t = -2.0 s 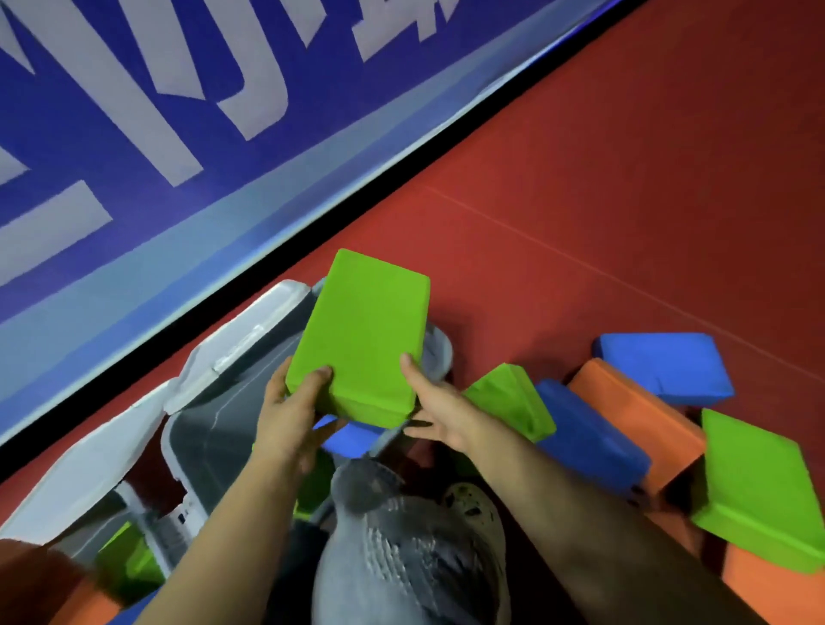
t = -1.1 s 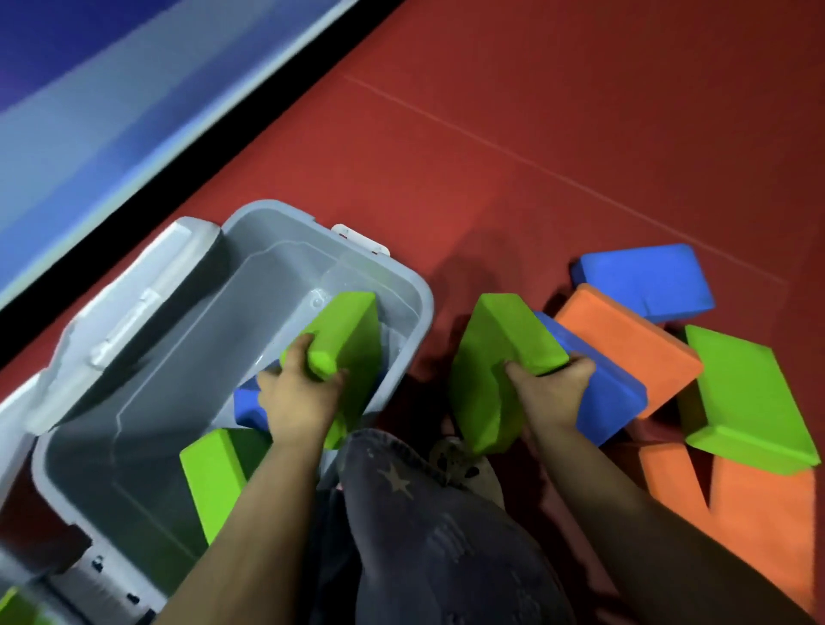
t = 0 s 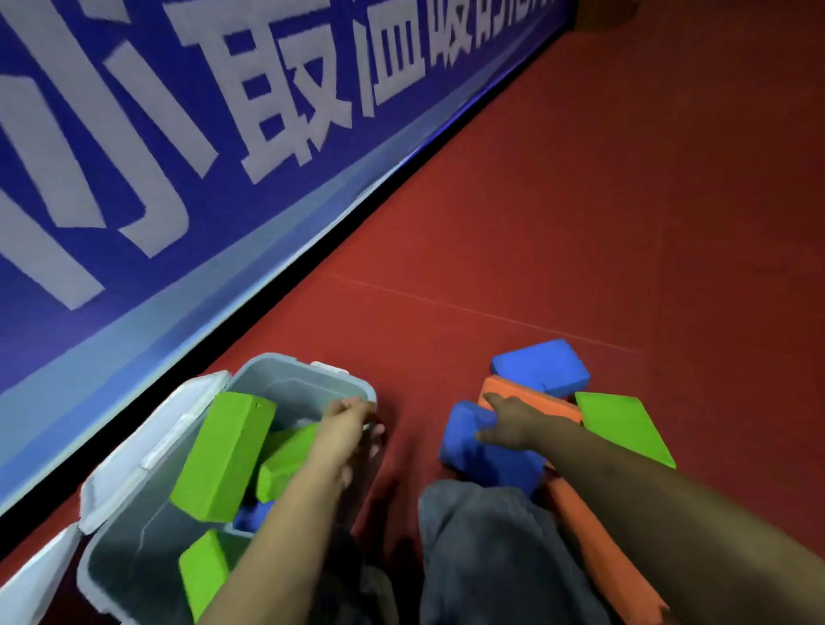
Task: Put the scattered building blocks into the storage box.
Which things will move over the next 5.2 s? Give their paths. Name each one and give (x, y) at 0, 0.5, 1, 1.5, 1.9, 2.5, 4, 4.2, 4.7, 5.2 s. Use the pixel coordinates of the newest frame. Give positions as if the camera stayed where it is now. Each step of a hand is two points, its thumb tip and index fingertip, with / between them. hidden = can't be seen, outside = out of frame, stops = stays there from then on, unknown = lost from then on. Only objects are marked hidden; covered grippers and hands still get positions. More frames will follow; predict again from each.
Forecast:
blue foam block: (487, 448) (501, 438) (501, 462) (472, 451) (434, 371) (430, 428) (114, 567) (146, 597) (129, 566) hidden
orange foam block: (535, 399) (535, 399) (523, 418) (511, 419) (508, 356) (514, 399) (287, 418) (295, 465) (291, 476) (291, 476)
left hand: (372, 405)/(369, 401) (485, 442)/(468, 418) (484, 452)/(494, 412) (457, 447)/(462, 415) (395, 375)/(384, 358) (436, 448)/(423, 396) (118, 522)/(67, 525) (133, 512)/(113, 500) (378, 418)/(368, 406) (550, 475)/(535, 448)
right hand: (474, 430)/(492, 392) (560, 442)/(577, 419) (535, 425)/(556, 399) (521, 428)/(536, 393) (500, 373)/(524, 343) (501, 408)/(526, 375) (213, 461)/(257, 409) (185, 478)/(229, 435) (454, 404)/(472, 389) (655, 540)/(700, 556)

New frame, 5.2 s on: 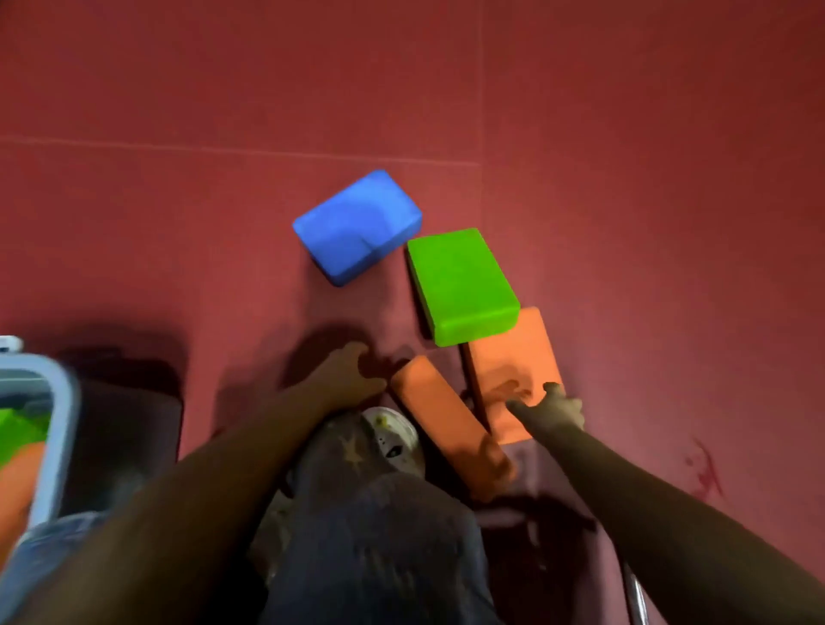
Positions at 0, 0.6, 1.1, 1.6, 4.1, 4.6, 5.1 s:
orange foam block: (451, 425) (447, 423) (343, 359) outside hidden hidden hidden
green foam block: (462, 285) (462, 285) (457, 281) (262, 249) outside stops
orange foam block: (516, 374) (516, 374) (516, 374) (516, 374) hidden (502, 352) (454, 260)
left hand: (384, 384)/(363, 346) (398, 401)/(429, 364) (310, 389)/(287, 337) outside (363, 326)/(340, 299) (372, 343)/(352, 325) (331, 272)/(340, 274)
right hand: (506, 401)/(547, 393) (490, 323)/(483, 366) (440, 296)/(472, 327) (272, 326)/(342, 261) unknown

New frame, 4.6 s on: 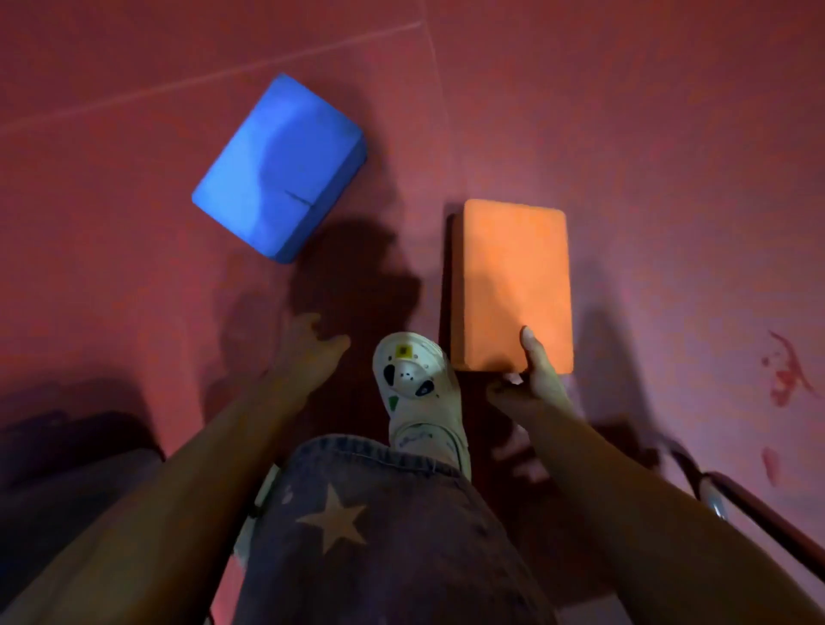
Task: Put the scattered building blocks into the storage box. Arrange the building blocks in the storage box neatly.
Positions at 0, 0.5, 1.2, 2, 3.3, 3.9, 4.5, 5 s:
orange foam block: (513, 286) (422, 184) (430, 191) outside outside outside stops
blue foam block: (280, 167) (280, 167) (245, 148) hidden hidden hidden hidden hidden
gray plastic storage box: (8, 557) (8, 557) (8, 557) (8, 557) (8, 557) (8, 557) (85, 598) outside
left hand: (346, 336)/(315, 316) (263, 255)/(275, 255) (261, 184)/(256, 194) unknown
right hand: (510, 329)/(511, 340) (418, 247)/(446, 240) (393, 263)/(409, 265) outside outside outside outside outside

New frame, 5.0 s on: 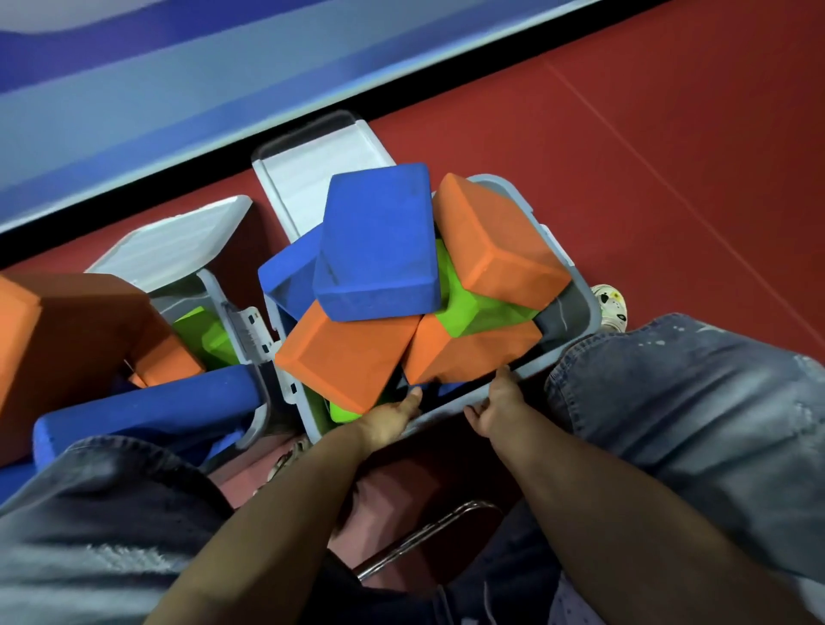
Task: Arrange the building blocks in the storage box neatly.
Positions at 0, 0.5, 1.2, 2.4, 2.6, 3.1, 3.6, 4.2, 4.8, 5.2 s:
blue foam block: (291, 273) (291, 273) (291, 273) (328, 283) (316, 274) (289, 286) (295, 292) (296, 303) (322, 347) (322, 347)
orange foam block: (348, 353) (355, 367) (341, 360) (329, 369) (329, 369) (329, 369) (329, 369) (329, 369) (343, 396) (290, 336)
blue foam block: (378, 241) (385, 253) (406, 214) (393, 205) (382, 195) (362, 229) (359, 268) (345, 289) (365, 300) (365, 300)
left hand: (425, 385)/(423, 414) (314, 338)/(311, 354) (319, 353)/(301, 307) (316, 291)/(286, 249) (314, 280)/(275, 244) (302, 283)/(252, 291) (302, 280)/(248, 276) (295, 301)/(254, 278) (314, 386)/(286, 375) (247, 295)/(184, 261)
right hand: (500, 358)/(495, 375) (423, 278)/(415, 318) (385, 203)/(440, 105) (363, 223)/(356, 162) (359, 190)/(375, 130) (318, 173)/(350, 122) (318, 238)/(343, 194) (322, 304)/(331, 242) (366, 365)/(395, 335) (377, 347)/(395, 321)

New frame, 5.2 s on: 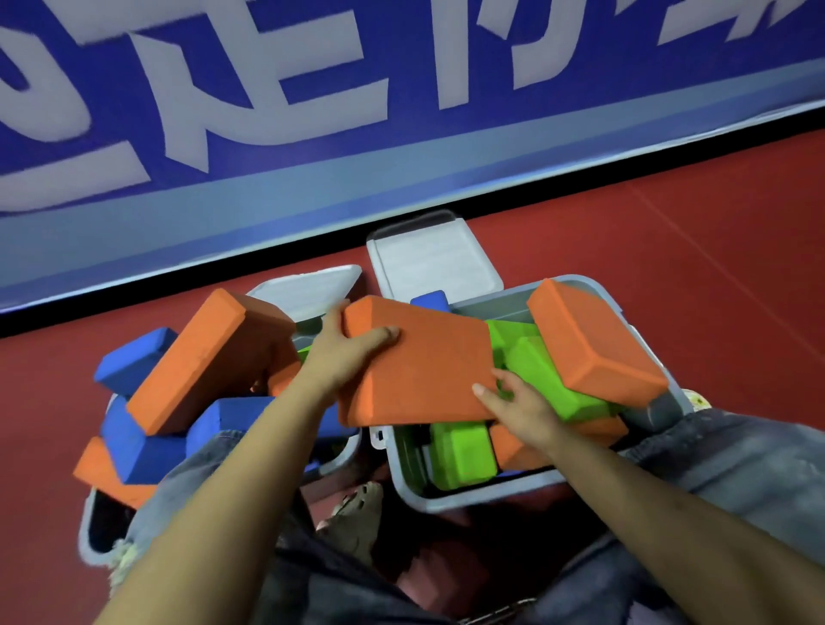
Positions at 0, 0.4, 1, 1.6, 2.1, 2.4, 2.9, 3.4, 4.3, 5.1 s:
orange foam block: (419, 363) (381, 333) (385, 305) (378, 307) (373, 305) (376, 305) (385, 313) (379, 318) (407, 427) (430, 399)
green foam block: (462, 454) (462, 454) (439, 402) (419, 403) (421, 424) (425, 444) (432, 450) (458, 449) stops
left hand: (397, 326)/(350, 298) (337, 323)/(308, 339) (354, 316)/(347, 340) (355, 324)/(360, 340) (348, 319)/(350, 345) (352, 324)/(351, 346) (361, 348)/(369, 363) (365, 351)/(324, 340) (397, 390)/(390, 338) (420, 356)/(404, 333)
right hand: (476, 393)/(490, 376) (471, 429)/(496, 404) (441, 458)/(469, 401) (422, 443)/(441, 384) (407, 455)/(428, 406) (417, 467)/(424, 420) (422, 457)/(432, 419) (404, 341)/(428, 328) (467, 413)/(471, 397) (469, 454)/(474, 432)

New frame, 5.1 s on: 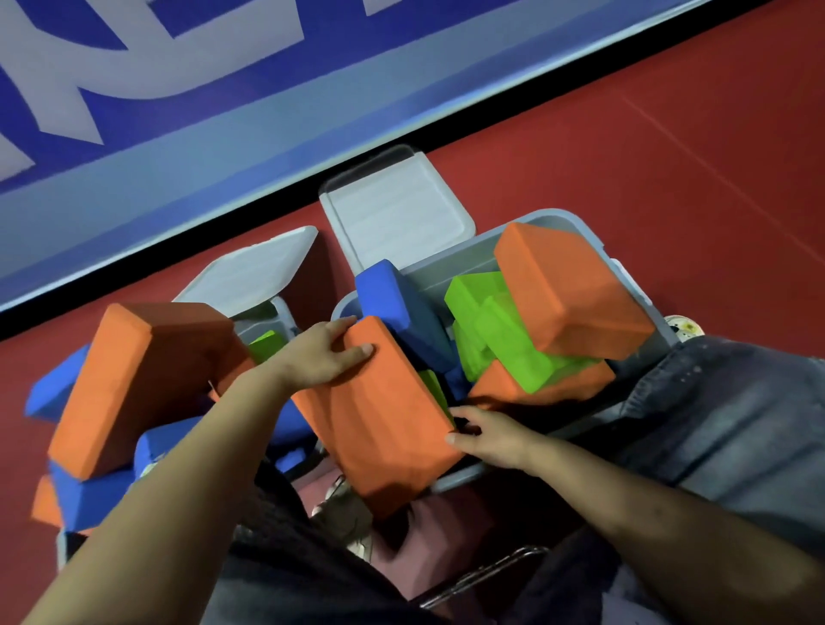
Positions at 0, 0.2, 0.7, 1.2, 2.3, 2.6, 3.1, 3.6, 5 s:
green foam block: (472, 299) (472, 299) (472, 299) (472, 299) (472, 299) (472, 299) (472, 299) (510, 304) (518, 276)
orange foam block: (376, 415) (411, 377) stops
green foam block: (518, 344) (518, 344) (518, 344) (524, 358) (491, 344) (478, 377) (489, 354) stops
orange foam block: (570, 291) (570, 291) (560, 288) (561, 286) (577, 329) (560, 443) (532, 445) (542, 447) (540, 438)
left hand: (372, 346)/(355, 317) (394, 327)/(381, 296) (513, 344)/(474, 335) (512, 306)/(483, 324) (511, 295)/(504, 276) (508, 360)/(515, 337) (495, 298)/(498, 345) (479, 305)/(467, 323) (487, 273)/(497, 300)
right hand: (445, 441)/(450, 410) (462, 415)/(468, 391) (600, 307)/(605, 289) (552, 347)/(566, 278) (579, 327)/(570, 276) (555, 391)/(532, 356) (515, 388)/(479, 371) (521, 396)/(475, 351) (520, 311)/(507, 273)

